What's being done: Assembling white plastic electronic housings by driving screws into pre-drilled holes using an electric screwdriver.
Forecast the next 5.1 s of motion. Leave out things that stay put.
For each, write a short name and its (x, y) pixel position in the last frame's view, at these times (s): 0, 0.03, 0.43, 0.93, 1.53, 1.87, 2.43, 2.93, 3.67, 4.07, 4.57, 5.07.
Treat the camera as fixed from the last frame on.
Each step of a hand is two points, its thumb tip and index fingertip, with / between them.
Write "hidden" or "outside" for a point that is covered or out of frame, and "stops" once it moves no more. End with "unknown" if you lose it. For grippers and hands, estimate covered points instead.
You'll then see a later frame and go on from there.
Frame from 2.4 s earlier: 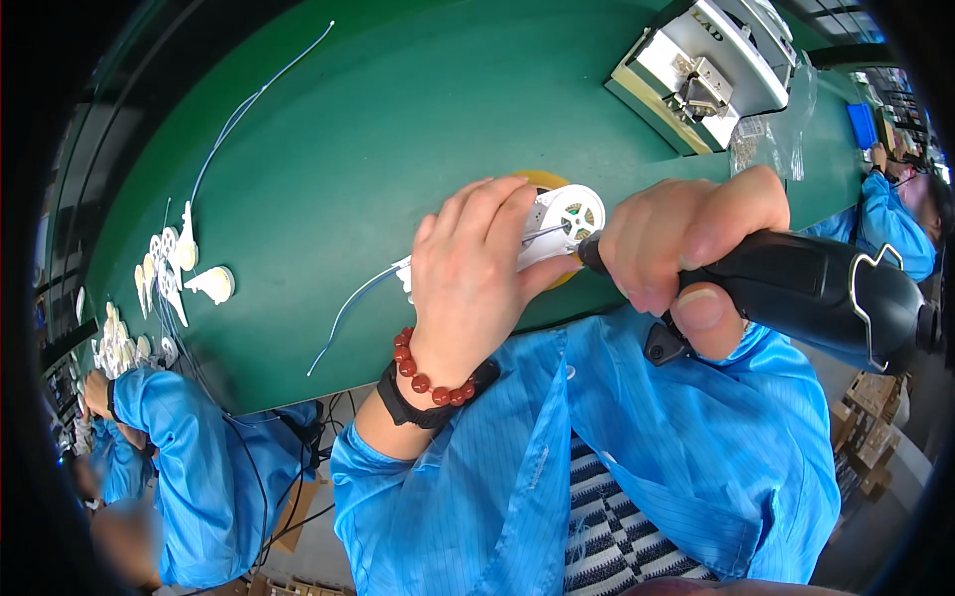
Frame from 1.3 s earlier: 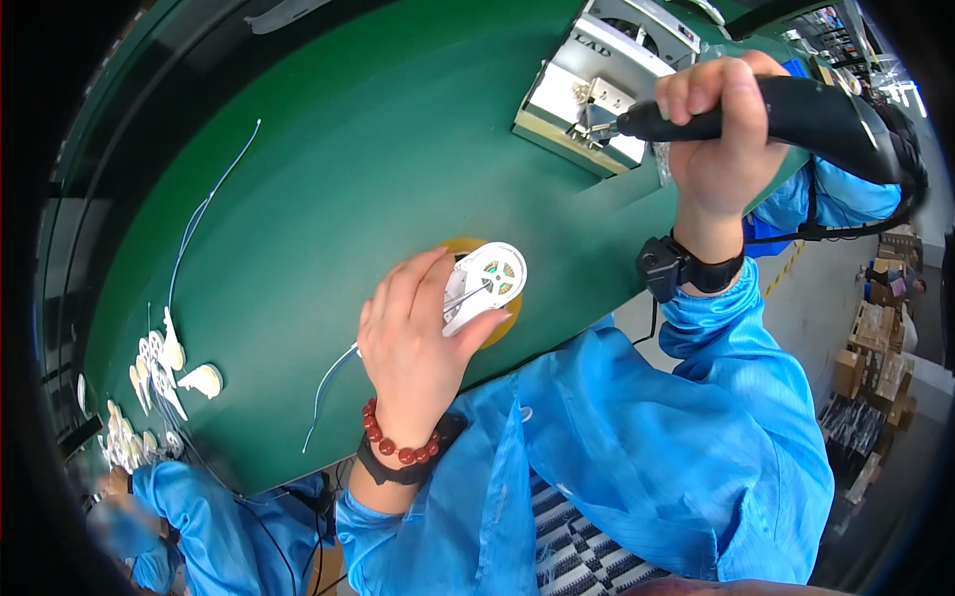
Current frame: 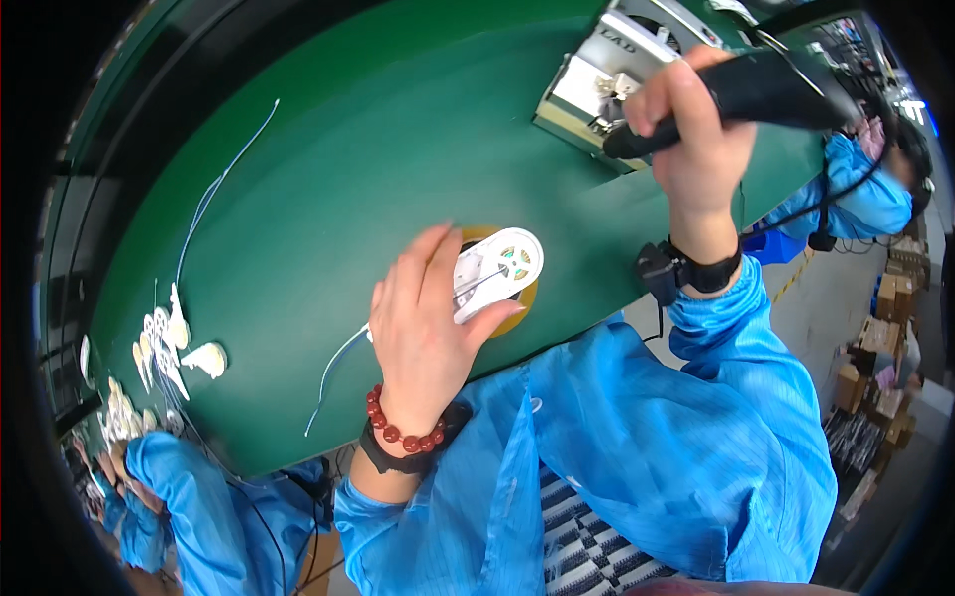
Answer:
black electric screwdriver: (731, 98) (730, 108) (630, 355) (583, 277) (580, 322) (578, 333) (606, 336) (678, 295) (780, 358) (749, 424) (733, 276) (675, 230)
long white plastic housing with wire: (463, 283) (462, 286) (424, 329) (401, 345) (380, 348) (376, 339) (383, 376) (286, 83) hidden hidden hidden hidden
long white plastic housing with wire: hidden hidden hidden hidden hidden (73, 335) (73, 335) (73, 335) (73, 335) (73, 335) (73, 335) (239, 96)
left hand: (505, 308)/(458, 238) (505, 310)/(455, 236) (471, 326)/(440, 266) (473, 319)/(445, 265) (474, 323)/(444, 264) (475, 317)/(446, 258) (496, 313)/(462, 256) (329, 84)/(315, 41) (547, 544)/(590, 489) outside (371, 301)/(358, 227) (305, 83)/(307, 65)
right hand: (686, 71)/(681, 73) (690, 82)/(685, 81) (626, 383)/(615, 285) (501, 295)/(495, 228) (484, 346)/(494, 269) (471, 362)/(485, 288) (539, 373)/(553, 305) (603, 304)/(618, 272) (739, 397)/(709, 390) (806, 527)/(793, 513) (717, 305)/(697, 250) (626, 248)/(624, 212)

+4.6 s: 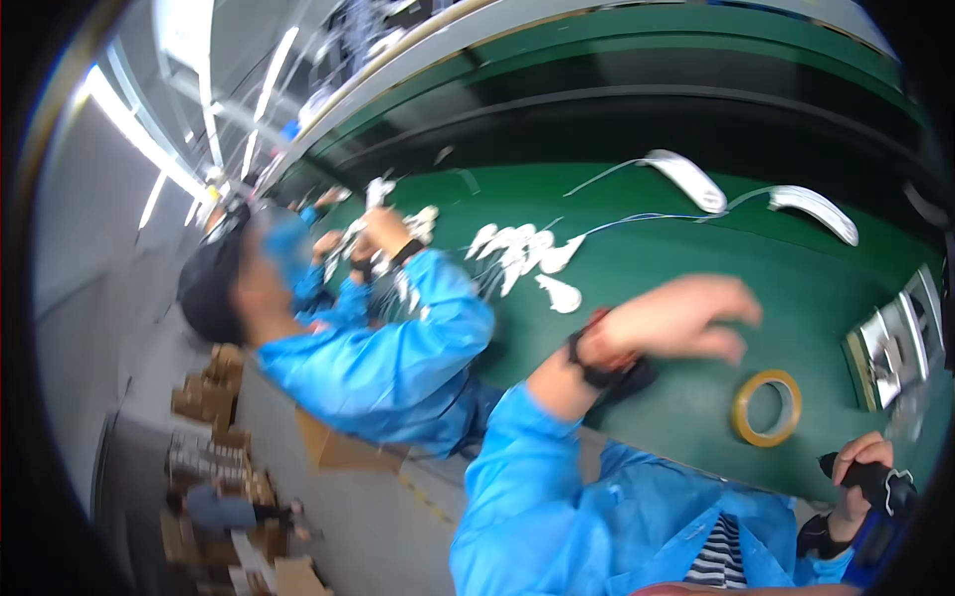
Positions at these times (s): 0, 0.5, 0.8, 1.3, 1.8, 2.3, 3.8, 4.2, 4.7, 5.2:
black electric screwdriver: (868, 480) (860, 445) (858, 436) (858, 438) (857, 434) (908, 443) (906, 379) (866, 379) (858, 369) (856, 369)
long white plastic housing with wire: (686, 177) (697, 178) (707, 217) (724, 383) (731, 385) (791, 373) (785, 373) (775, 369) (766, 366) (766, 365)
left hand: (731, 360)/(751, 323) (725, 199)/(731, 186) (740, 228)/(754, 178) (765, 420)/(779, 355) (772, 428)/(791, 370) (772, 424)/(782, 372) (772, 421)/(780, 373) (768, 418)/(774, 371) stops
right hand: (853, 488)/(863, 457) (833, 439)/(844, 419) (827, 432)/(841, 415) (824, 430)/(841, 415) (829, 428)/(843, 415) (882, 423)/(894, 411) (898, 363)/(899, 349) (846, 392)/(853, 354) (834, 380)/(843, 342) (810, 354)/(828, 335)

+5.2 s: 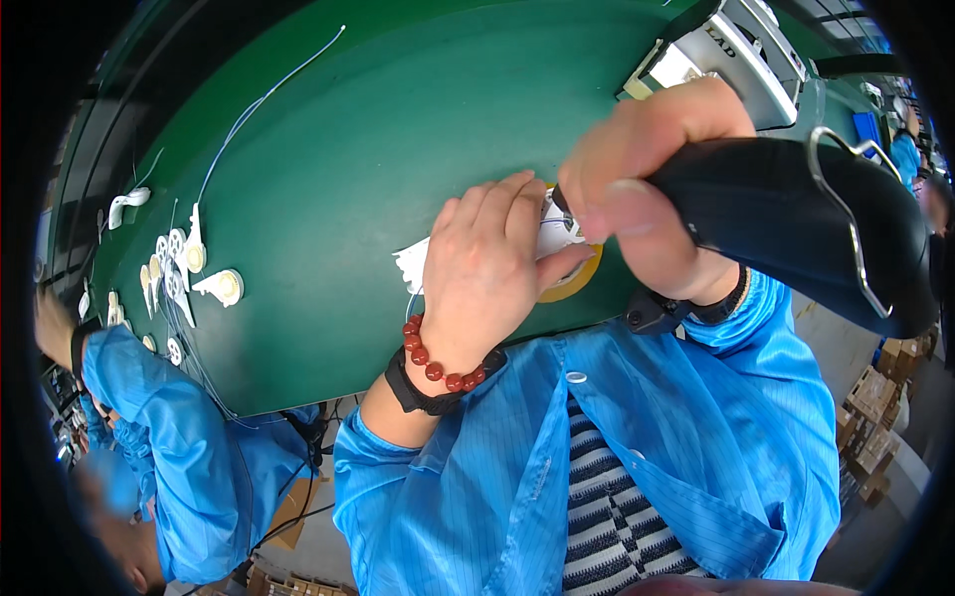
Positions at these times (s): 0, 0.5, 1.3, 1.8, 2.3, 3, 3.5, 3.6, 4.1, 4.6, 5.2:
black electric screwdriver: (754, 209) (848, 254) (845, 137) (814, 114) (781, 357) (781, 345) (766, 367) (763, 364) (864, 161) (850, 147) (826, 168)
long white plastic housing with wire: (500, 241) (521, 236) (540, 237) (530, 244) (524, 257) (527, 258) (533, 260) (535, 260) (545, 247) (532, 253) (517, 261)
left hand: (563, 253)/(530, 202) (574, 261)/(542, 190) (545, 282)/(522, 202) (558, 280)/(525, 203) (558, 282)/(542, 204) (563, 280)/(551, 206) (567, 279)/(552, 205) (565, 276)/(549, 205) (563, 283)/(535, 202) unknown
right hand: (602, 195)/(634, 133) (797, 267)/(806, 200) (806, 87)/(811, 86) (775, 73)/(770, 80) (714, 402)/(750, 316) (680, 378)/(728, 296) (627, 375)/(664, 348) (644, 382)/(677, 339) (854, 114)/(841, 117) (836, 97)/(823, 106) (805, 123)/(798, 124)

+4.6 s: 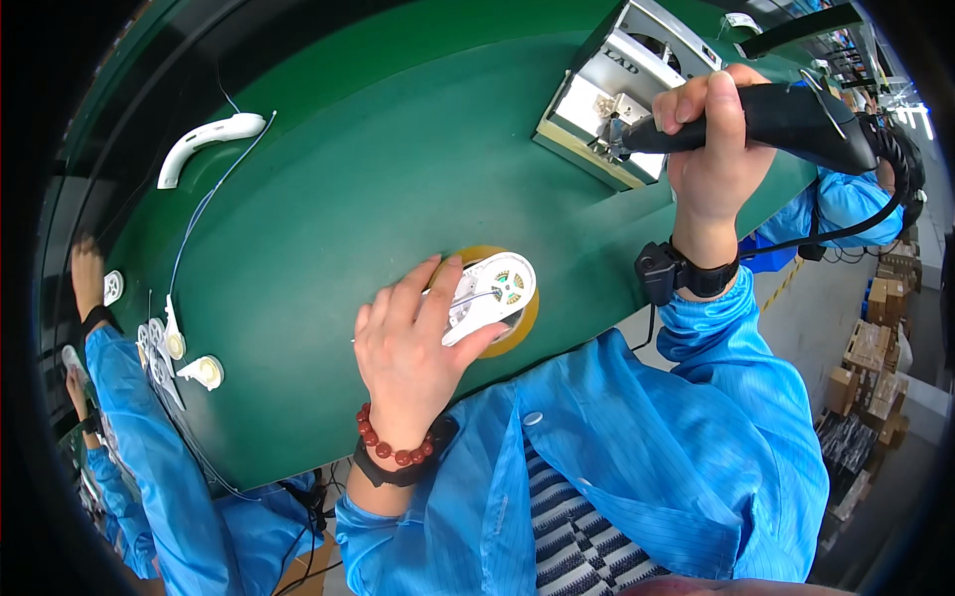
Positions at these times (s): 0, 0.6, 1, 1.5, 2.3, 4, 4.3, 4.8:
black electric screwdriver: (746, 122) (709, 157) (570, 411) (524, 438) (610, 439) (651, 284) (684, 263) (814, 161)
long white plastic housing with wire: (447, 312) (433, 322) (415, 338) (398, 357) (373, 393) (146, 99) stops
long white plastic housing with wire: (203, 136) (203, 136) (203, 136) hidden hidden outside (331, 300) (434, 331)
right hand: (718, 77)/(709, 92) (675, 120)/(670, 123) (507, 449)/(502, 360) (449, 462)/(439, 388) (604, 453)/(605, 376) (547, 272)/(576, 248) (597, 249)/(627, 225) (764, 109)/(766, 100)

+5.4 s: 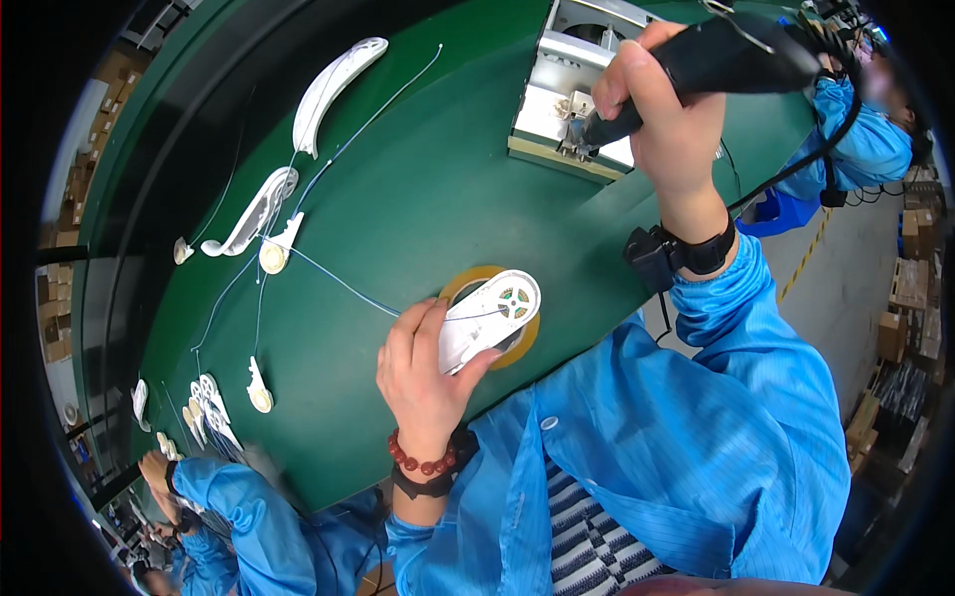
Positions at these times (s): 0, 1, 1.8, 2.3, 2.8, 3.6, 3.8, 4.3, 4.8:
black electric screwdriver: (694, 72) (558, 210) (607, 198) (723, 86) (701, 77) (625, 359) (595, 403) (587, 443) (618, 560)
long white plastic housing with wire: (475, 323) (465, 323) (474, 323) (472, 319) (470, 320) (465, 328) (459, 335) (452, 344) (443, 371)
left hand: (484, 353)/(441, 307) (494, 346)/(439, 299) (496, 347)/(443, 300) (485, 347)/(434, 301) (482, 350)/(430, 299) (488, 350)/(432, 308) (486, 355)/(428, 314) (477, 365)/(422, 325) (453, 389)/(400, 347)
right hand: (631, 52)/(633, 45) (465, 253)/(460, 213) (496, 245)/(494, 222) (671, 54)/(664, 55) (633, 50)/(642, 55) (581, 377)/(576, 284) (524, 426)/(532, 339) (469, 445)/(483, 401) (593, 586)/(604, 546)

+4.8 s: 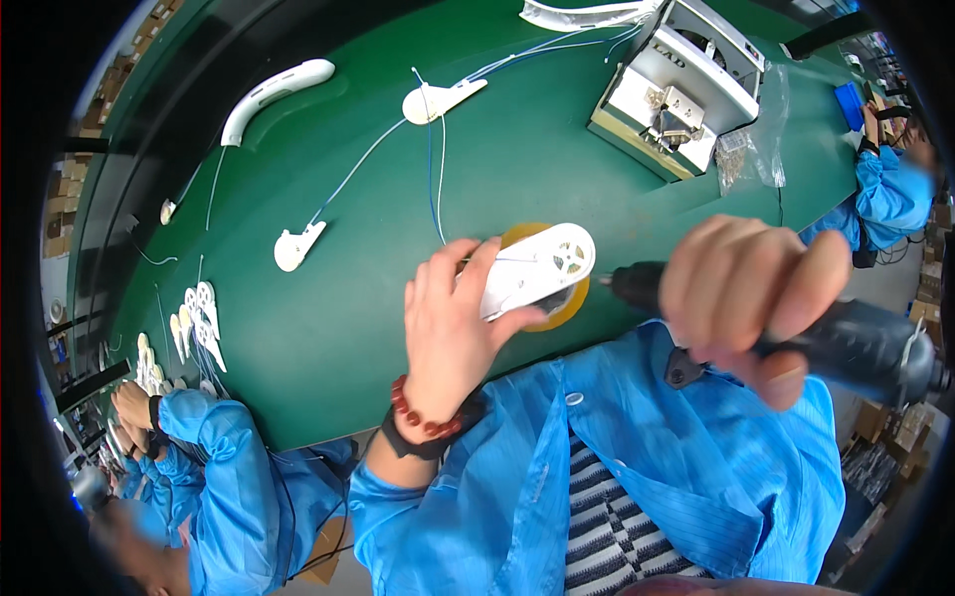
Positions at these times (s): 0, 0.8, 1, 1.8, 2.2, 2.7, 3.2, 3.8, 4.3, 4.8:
black electric screwdriver: (776, 320) (842, 228) (787, 180) (904, 271) (918, 292) (876, 278) (787, 159) (350, 520) (356, 463) (398, 482)
long white plastic housing with wire: (519, 273) (484, 297) (484, 297) (484, 297) (484, 297) (416, 369) (414, 360) (419, 342) (418, 342) (395, 352)
small white teardrop part with wire: (433, 101) (285, 214) (235, 300) hidden hidden (260, 389) stops
small white teardrop part with wire: (294, 247) (212, 236) (193, 233) (212, 360) stops
left hand: (516, 302)/(481, 242) (308, 224)/(301, 211) (250, 284)/(241, 268) (347, 251)/(329, 218) (322, 342)/(325, 318) (426, 405)/(400, 360) (425, 391)/(381, 341) (433, 371)/(386, 324) (433, 368)/(390, 318) (423, 373)/(379, 318)
right hand: (749, 385)/(764, 306) (796, 207)/(794, 176) (689, 177)/(701, 148) (882, 205)/(873, 181) (910, 223)/(899, 197) (824, 193)/(810, 164) (692, 121)/(692, 113) (337, 525)/(339, 451) (322, 449)/(330, 382) (327, 442)/(324, 386)

